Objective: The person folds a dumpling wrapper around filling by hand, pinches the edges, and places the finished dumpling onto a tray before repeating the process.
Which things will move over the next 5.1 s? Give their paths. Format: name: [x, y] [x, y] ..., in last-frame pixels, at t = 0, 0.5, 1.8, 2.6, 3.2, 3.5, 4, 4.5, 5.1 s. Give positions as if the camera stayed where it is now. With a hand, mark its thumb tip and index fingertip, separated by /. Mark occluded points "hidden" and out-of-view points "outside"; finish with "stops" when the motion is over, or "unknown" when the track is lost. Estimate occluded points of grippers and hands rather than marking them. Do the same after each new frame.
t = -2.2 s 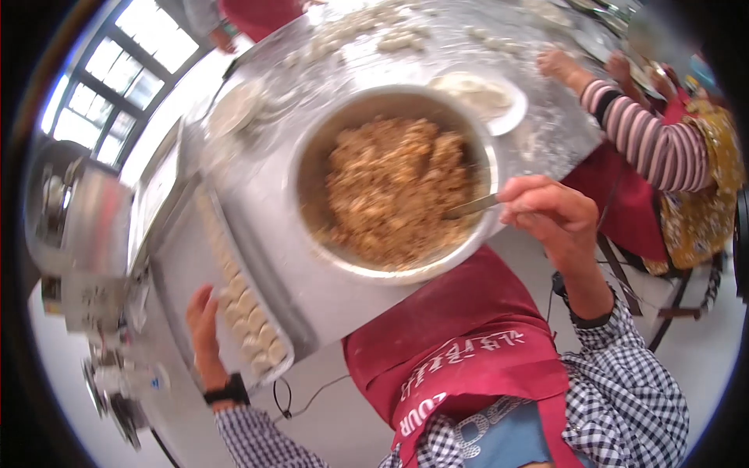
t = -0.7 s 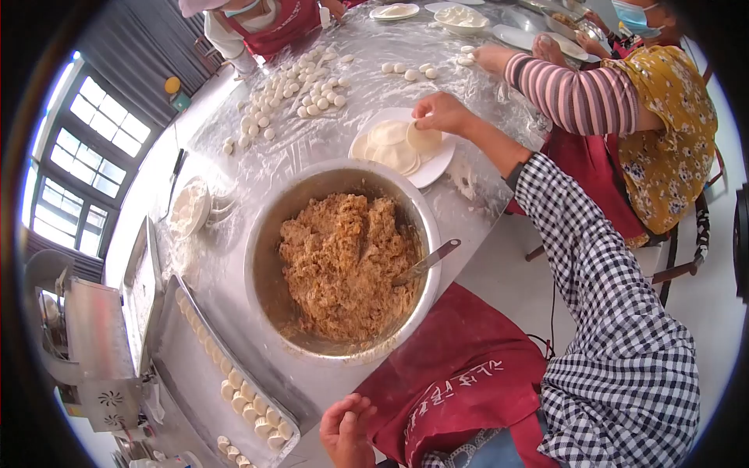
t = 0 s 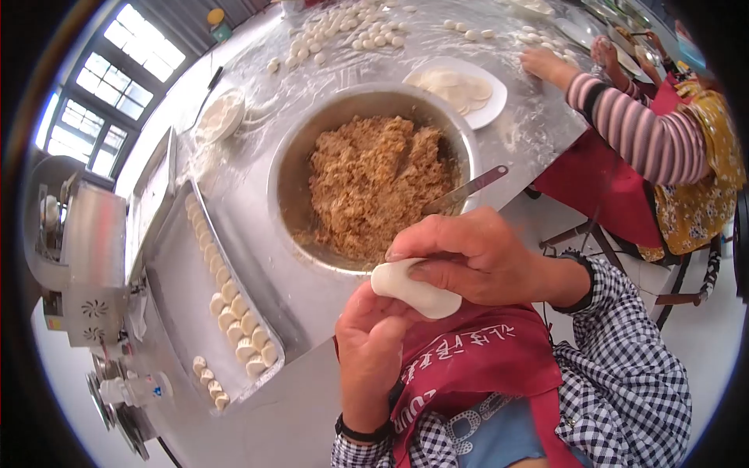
flat metal filling spatula: [466, 190] [466, 190] [451, 191] [463, 198] [457, 213] [451, 219] [446, 217] [456, 209] [444, 269]
round white dumpling wrapper: [415, 288] [397, 285] [391, 319] [390, 317] [388, 315] [387, 318] [388, 312] [395, 300] [397, 300]
left hand: [384, 303]/[389, 275] [388, 297]/[382, 278] [385, 312]/[380, 288] [383, 310]/[380, 294] [369, 305]/[380, 293] [368, 308]/[380, 295] [372, 305]/[382, 292] [364, 288]/[381, 272] [363, 290]/[383, 268]
right hand: [414, 285]/[397, 258] [408, 274]/[397, 235] [446, 190]/[444, 182] [469, 189]/[463, 181] [465, 194]/[458, 200] [460, 203]/[455, 202] [457, 197]/[453, 197] [474, 191]/[469, 185] [483, 268]/[480, 258]

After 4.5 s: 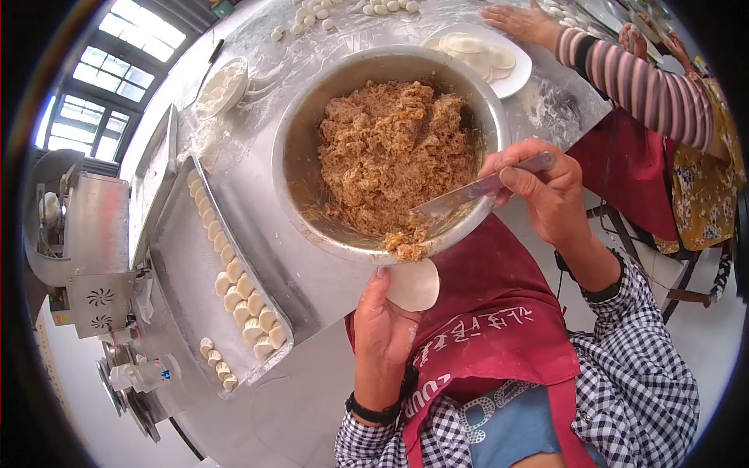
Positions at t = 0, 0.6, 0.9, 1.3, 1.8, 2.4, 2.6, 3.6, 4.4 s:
flat metal filling spatula: [482, 187] [468, 255] [453, 296] [454, 223] [444, 279] [436, 311] [441, 311] [427, 313] [451, 272]
round white dumpling wrapper: [411, 283] [414, 284] [404, 286] [396, 283] [394, 288] [392, 288] [387, 287] [391, 291] [391, 299]
left hand: [379, 269]/[396, 252] [377, 272]/[399, 248] [370, 275]/[393, 254] [361, 276]/[379, 253] [360, 281]/[381, 255] [360, 285]/[380, 261] [354, 285]/[376, 262] [354, 290]/[376, 269] [352, 291]/[375, 270]
right hand: [505, 169]/[500, 162] [512, 257]/[510, 246] [494, 316]/[493, 308] [475, 221]/[470, 214] [489, 292]/[488, 283] [480, 332]/[474, 326] [484, 331]/[479, 326] [471, 332]/[467, 326] [491, 246]/[479, 242]

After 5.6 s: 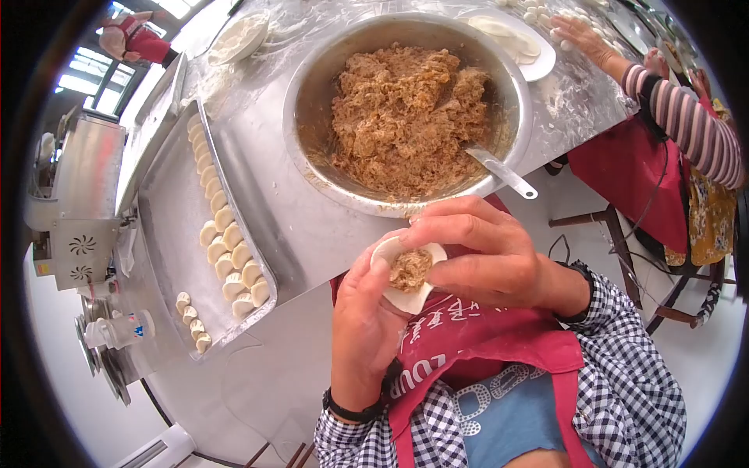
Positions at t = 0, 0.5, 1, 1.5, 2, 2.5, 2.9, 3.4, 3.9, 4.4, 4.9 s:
round white dumpling wrapper: [408, 271] [399, 282] [400, 271] [404, 270] [406, 268] [407, 268] [407, 272] [410, 267] [410, 261] [408, 269] [408, 255]
left hand: [385, 261]/[404, 228] [425, 284]/[413, 244] [421, 273]/[400, 239] [423, 272]/[398, 230] [426, 266]/[402, 223] [421, 274]/[405, 231] [425, 271]/[406, 222] [424, 270]/[412, 228] [424, 265]/[407, 223] [427, 270]/[415, 228] [417, 263]/[407, 223]
right hand: [439, 282]/[436, 267] [423, 275]/[427, 260] [423, 271]/[432, 251] [422, 265]/[434, 235] [421, 256]/[431, 242] [422, 260]/[429, 245] [417, 268]/[427, 254] [420, 272]/[424, 245] [421, 268]/[429, 251] [421, 271]/[428, 246] [422, 259]/[428, 245]

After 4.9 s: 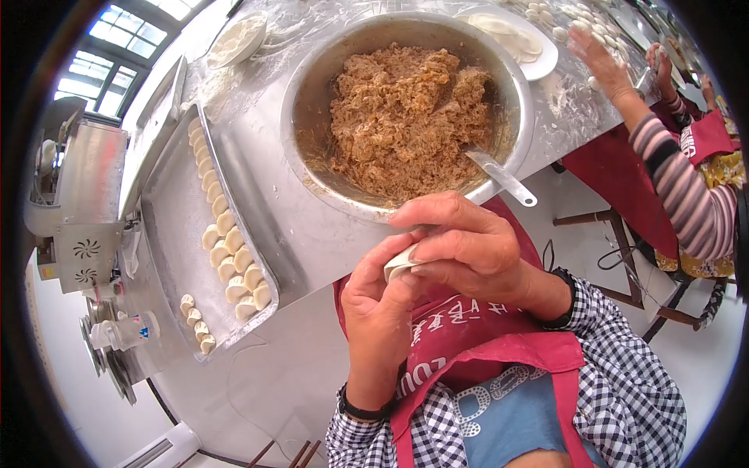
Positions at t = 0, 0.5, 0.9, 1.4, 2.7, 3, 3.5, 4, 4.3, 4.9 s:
round white dumpling wrapper: [403, 264] [404, 275] [405, 260] [410, 273] [417, 266] [413, 265] [408, 262] [415, 271] stops
left hand: [411, 272]/[403, 231] [421, 278]/[409, 237] [411, 268]/[407, 230] [425, 271]/[402, 228] [417, 270]/[396, 227] [425, 265]/[399, 223] [416, 268]/[402, 229] [421, 272]/[393, 223] [420, 273]/[404, 227] [407, 271]/[421, 231]

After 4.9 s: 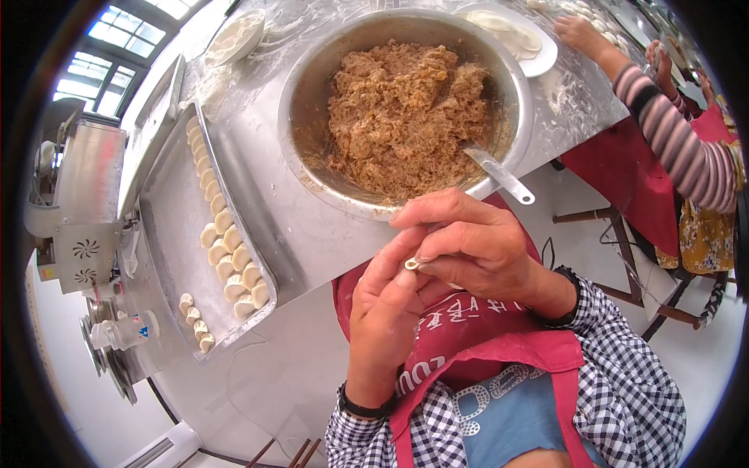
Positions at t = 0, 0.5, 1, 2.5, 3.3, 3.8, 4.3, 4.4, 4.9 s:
round white dumpling wrapper: [417, 266] [426, 271] [425, 271] [433, 278] [427, 279] [419, 272] [421, 265] [423, 266] [416, 262]
left hand: [406, 268]/[420, 227] [397, 262]/[426, 238] [371, 258]/[424, 235] [383, 264]/[433, 238] [380, 258]/[431, 236] [377, 260]/[425, 234] [400, 257]/[423, 228] [397, 257]/[420, 228] [389, 257]/[411, 224]
right hand: [424, 261]/[429, 253] [420, 284]/[412, 259] [425, 281]/[430, 260] [426, 286]/[432, 276] [432, 291]/[433, 269] [430, 286]/[425, 264] [424, 280]/[421, 256] [419, 273]/[419, 248] [418, 283]/[418, 258]

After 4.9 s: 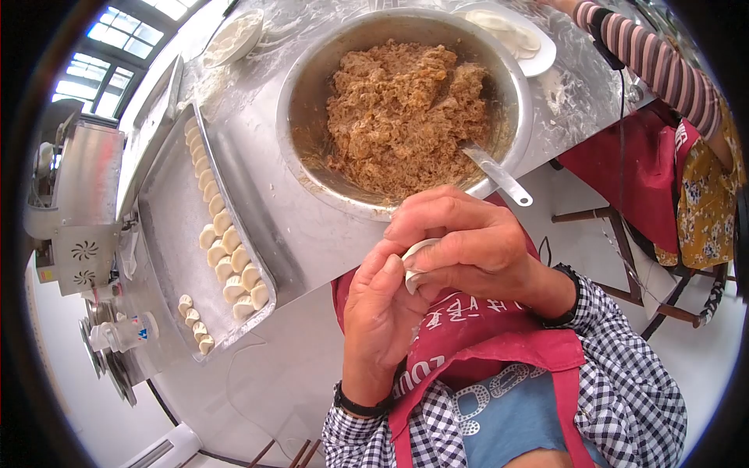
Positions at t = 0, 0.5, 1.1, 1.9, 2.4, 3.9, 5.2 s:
round white dumpling wrapper: [417, 262] [400, 280] [380, 292] [377, 287] [383, 287] [409, 264] [413, 280]
left hand: [389, 257]/[411, 225] [360, 256]/[393, 221] [351, 266]/[376, 224] [348, 258]/[377, 221] [349, 258]/[379, 228] [367, 246]/[418, 219] [374, 250]/[436, 236]
right hand: [418, 284]/[419, 259] [396, 283]/[389, 253] [381, 291]/[373, 262] [381, 285]/[374, 263] [388, 292]/[381, 263] [418, 282]/[416, 270] [416, 286]/[416, 273]

